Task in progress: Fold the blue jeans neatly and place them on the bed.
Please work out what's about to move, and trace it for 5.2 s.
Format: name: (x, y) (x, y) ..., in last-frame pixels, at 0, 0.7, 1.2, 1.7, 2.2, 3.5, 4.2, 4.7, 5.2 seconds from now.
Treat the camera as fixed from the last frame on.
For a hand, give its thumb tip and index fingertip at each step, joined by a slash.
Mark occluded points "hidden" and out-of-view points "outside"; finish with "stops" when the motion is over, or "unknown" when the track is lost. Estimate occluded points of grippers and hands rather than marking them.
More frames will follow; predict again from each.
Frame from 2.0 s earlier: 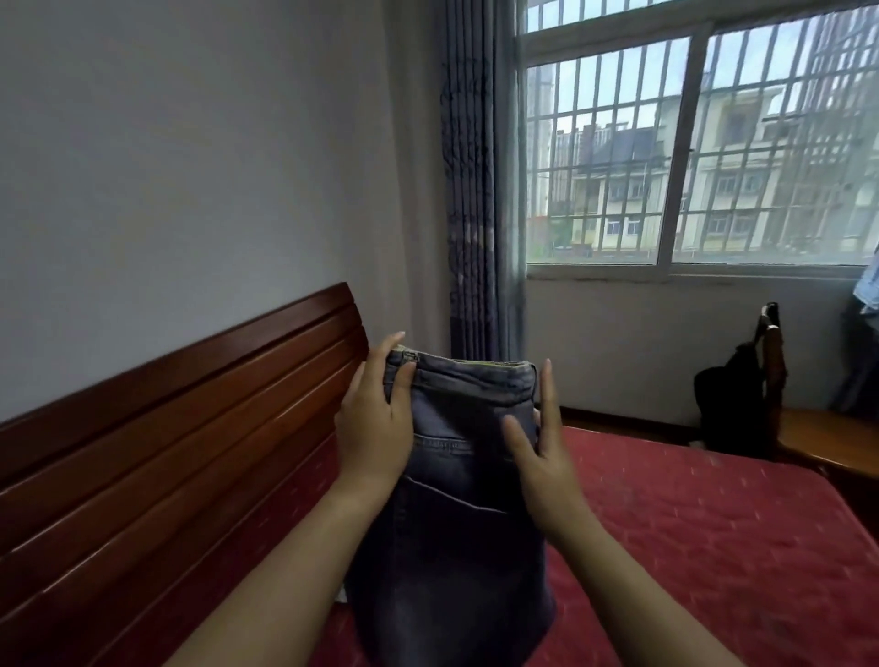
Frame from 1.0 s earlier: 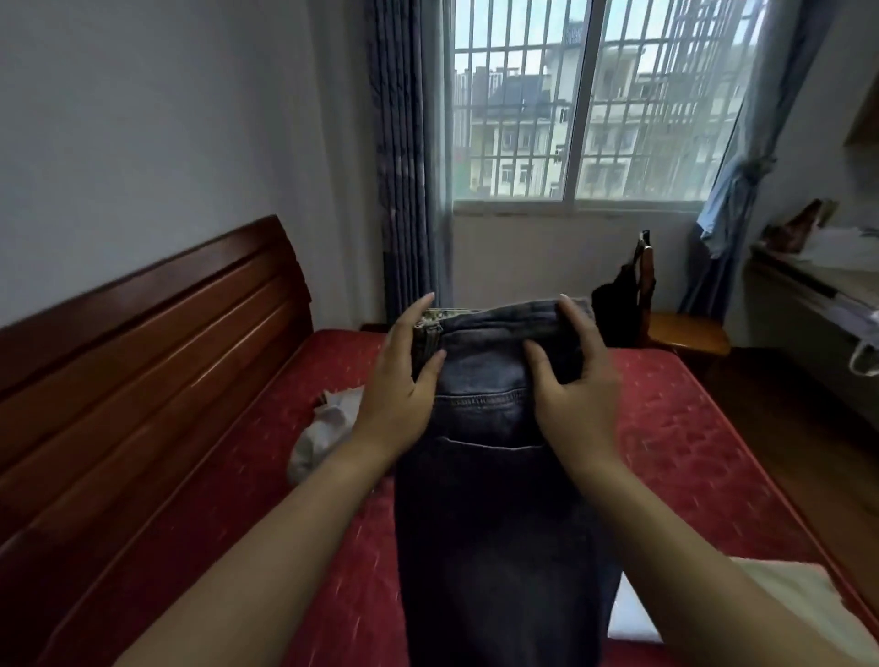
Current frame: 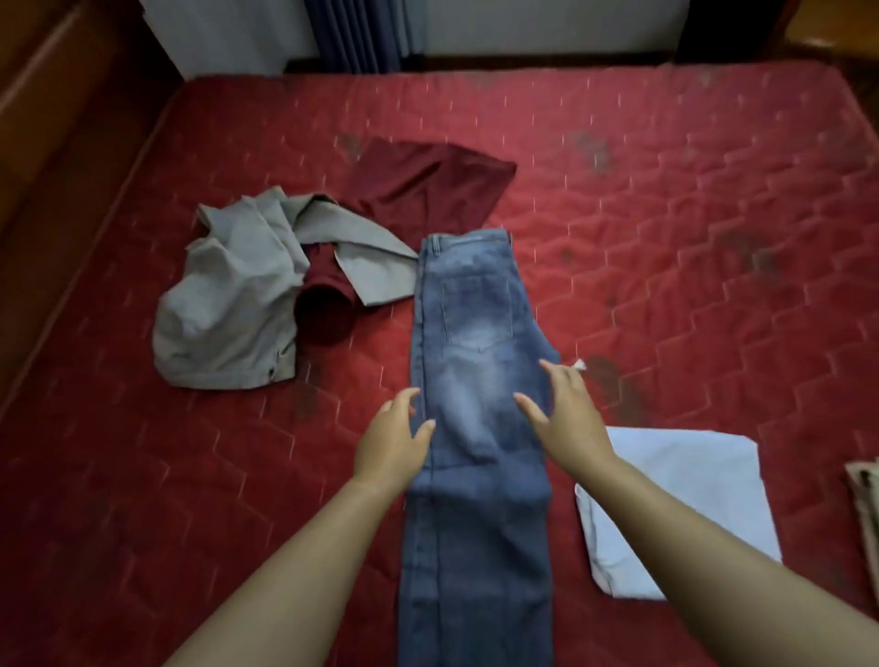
blue jeans: (478, 447) (478, 473) (465, 461) (467, 454) (490, 409) (477, 420) (476, 427) (474, 431) (474, 424)
left hand: (431, 420)/(419, 388) (444, 482)/(437, 472) (414, 481)/(403, 462) (419, 452)/(413, 423) (384, 404)/(381, 331) (433, 447)/(424, 430) (434, 510)/(424, 477) (461, 462)/(455, 426) (464, 437)/(462, 402)
right hand: (517, 398)/(542, 363) (507, 489)/(533, 467) (502, 480)/(536, 456) (513, 460)/(518, 428) (611, 399)/(607, 368) (512, 457)/(526, 442) (493, 528)/(514, 498) (481, 465)/(497, 438) (478, 420)/(485, 389)

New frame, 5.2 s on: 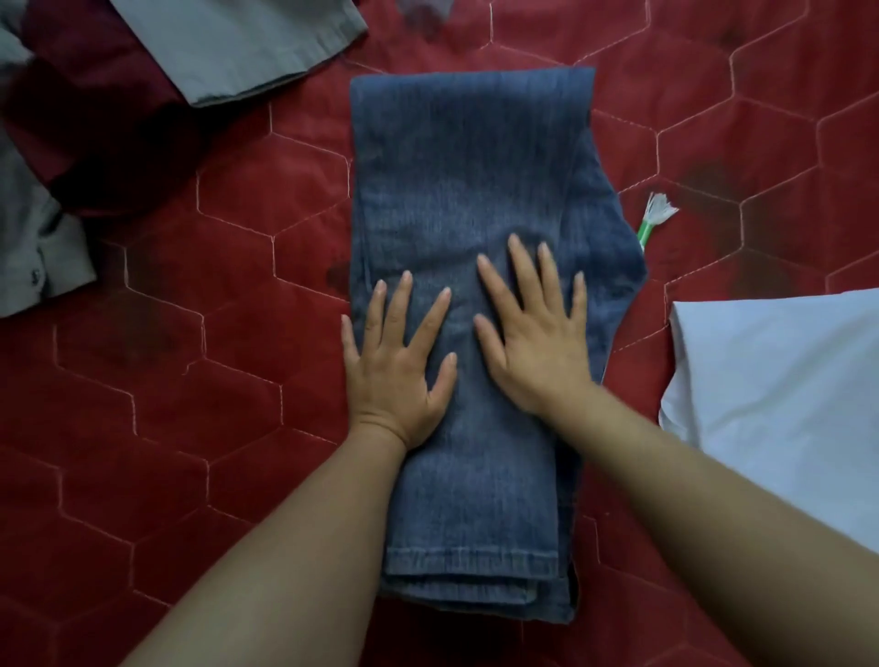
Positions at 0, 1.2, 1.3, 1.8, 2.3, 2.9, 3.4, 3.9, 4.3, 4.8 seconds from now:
blue jeans: (470, 330) (479, 338) (481, 337) (469, 394) (489, 451) (493, 441) (477, 490) outside hidden hidden
left hand: (451, 353)/(440, 289) (438, 218)/(435, 162) (436, 220)/(433, 164) (280, 259)/(287, 248) (379, 558)/(343, 475) (434, 442)/(338, 391) (419, 499)/(320, 430) unknown
right hand: (475, 319)/(484, 257) (505, 114)/(520, 59) (507, 106)/(521, 58) (535, 304)/(530, 289) (544, 663)/(546, 616) (552, 460)/(594, 406) (551, 501)/(609, 442) unknown

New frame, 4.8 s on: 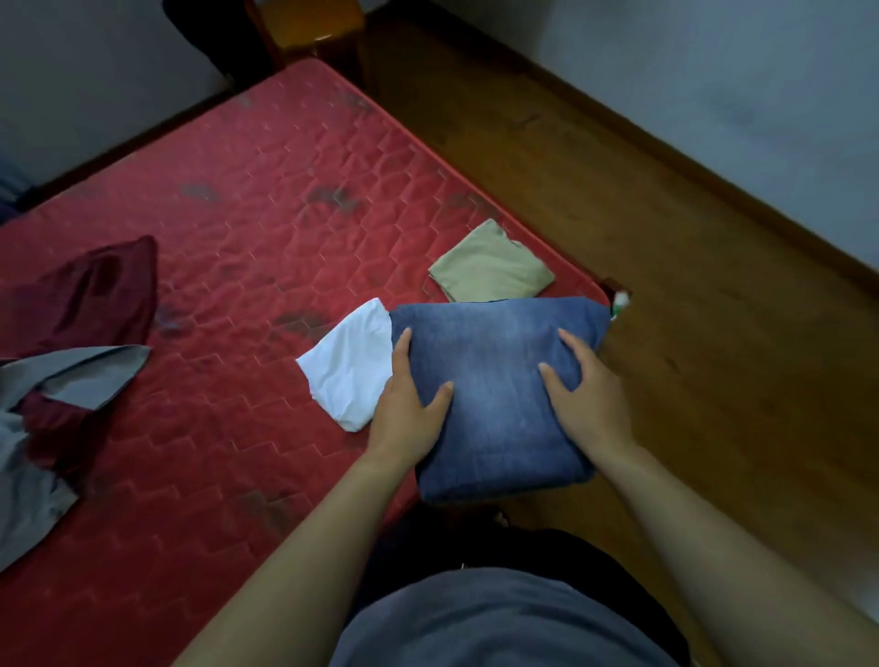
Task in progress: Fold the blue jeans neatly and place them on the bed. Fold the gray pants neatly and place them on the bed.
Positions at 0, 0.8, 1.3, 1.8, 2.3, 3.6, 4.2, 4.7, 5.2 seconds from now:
blue jeans: (497, 396) (500, 279) (503, 256) (477, 261) (463, 261) (463, 261) hidden hidden hidden
left hand: (451, 380)/(404, 324) (459, 251)/(419, 212) (479, 241)/(438, 222) (472, 259)/(445, 252) (475, 210)/(442, 202) (98, 613)/(16, 640) outside outside outside
right hand: (544, 361)/(559, 327) (531, 239)/(537, 211) (527, 212)/(519, 191) (506, 229)/(504, 217) (496, 191)/(486, 178) (136, 539)/(107, 503) outside outside (18, 532)/(27, 508)

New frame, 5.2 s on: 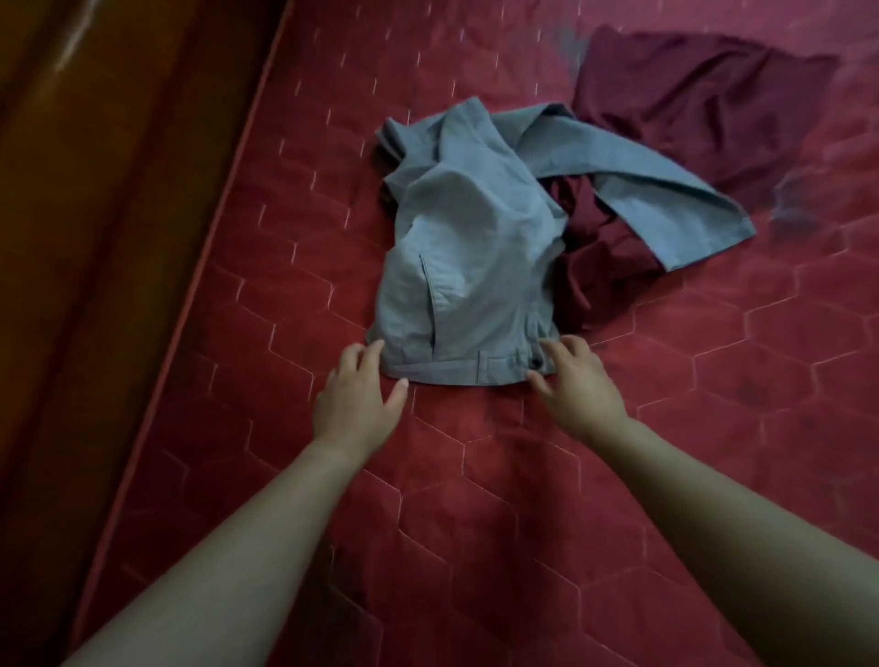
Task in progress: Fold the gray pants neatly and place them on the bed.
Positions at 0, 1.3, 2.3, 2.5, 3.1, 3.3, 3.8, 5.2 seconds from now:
gray pants: (474, 241) (515, 334) (511, 339) (491, 327) (495, 339) (518, 335) (513, 344) (717, 370)
left hand: (404, 377)/(376, 336) (466, 533)/(464, 483) (502, 496)/(510, 468) (436, 485)/(447, 458) (432, 523)/(430, 485) (484, 545)/(483, 505) (518, 534)/(526, 499) unknown
right hand: (528, 374)/(541, 345) (659, 474)/(651, 447) (642, 492)/(642, 456) (609, 496)/(612, 458) (694, 466)/(675, 445) (701, 521)/(677, 495) (659, 487)/(658, 443) unknown

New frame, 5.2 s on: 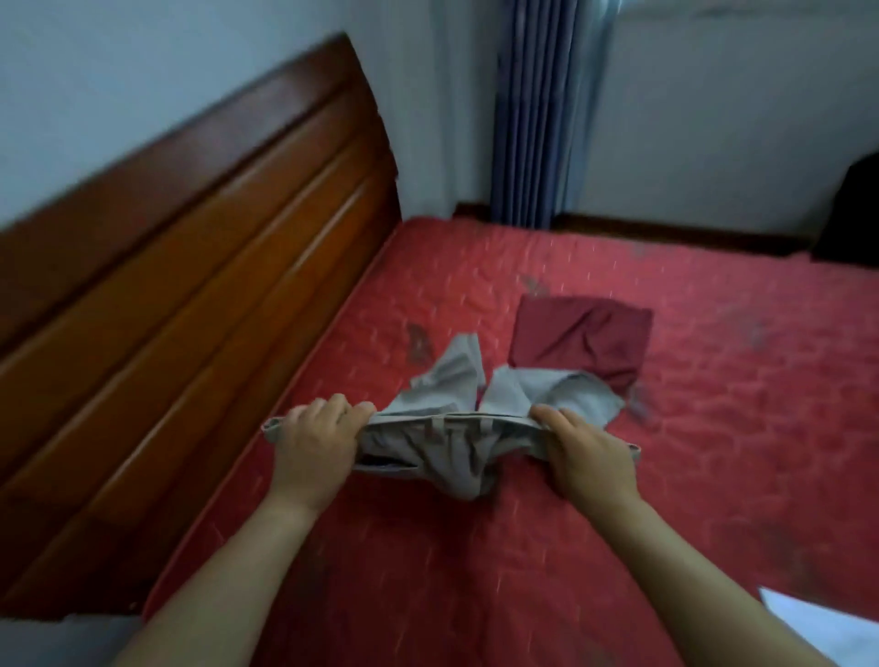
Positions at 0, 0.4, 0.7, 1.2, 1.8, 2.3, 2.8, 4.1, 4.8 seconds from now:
gray pants: (453, 433) (470, 449) (450, 391) (477, 504) (419, 512) (423, 351) (415, 460) (400, 470) (429, 416)
left hand: (359, 424)/(365, 417) (234, 145)/(189, 197) outside/(87, 22) (337, 299)/(309, 327) (398, 390)/(430, 368) outside (381, 121)/(386, 108) (328, 180)/(356, 215) (338, 95)/(376, 134)
right hand: (541, 439)/(537, 419) (678, 149)/(672, 167) outside (613, 293)/(621, 317) (512, 327)/(528, 303) outside (554, 250)/(556, 239) (544, 305)/(495, 233) (610, 194)/(690, 103)

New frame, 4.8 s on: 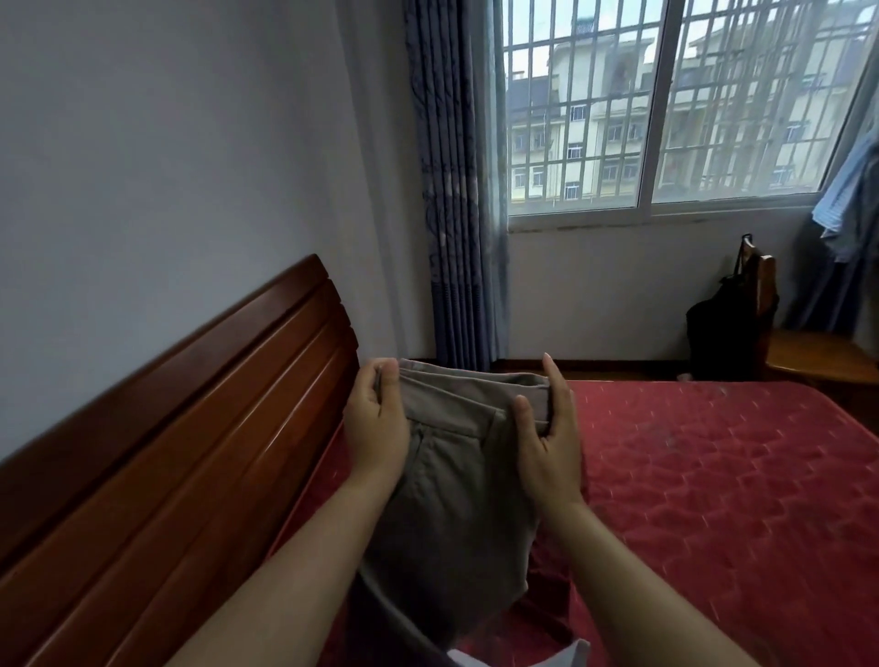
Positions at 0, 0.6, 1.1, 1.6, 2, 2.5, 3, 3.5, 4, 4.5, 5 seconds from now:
gray pants: (450, 523) (521, 560) outside hidden hidden hidden outside (465, 635) outside outside outside
left hand: (387, 361)/(406, 376) (449, 426)/(434, 381) (293, 482)/(271, 396) unknown
right hand: (518, 395)/(541, 354) (558, 406)/(564, 365) (500, 473)/(532, 397) unknown

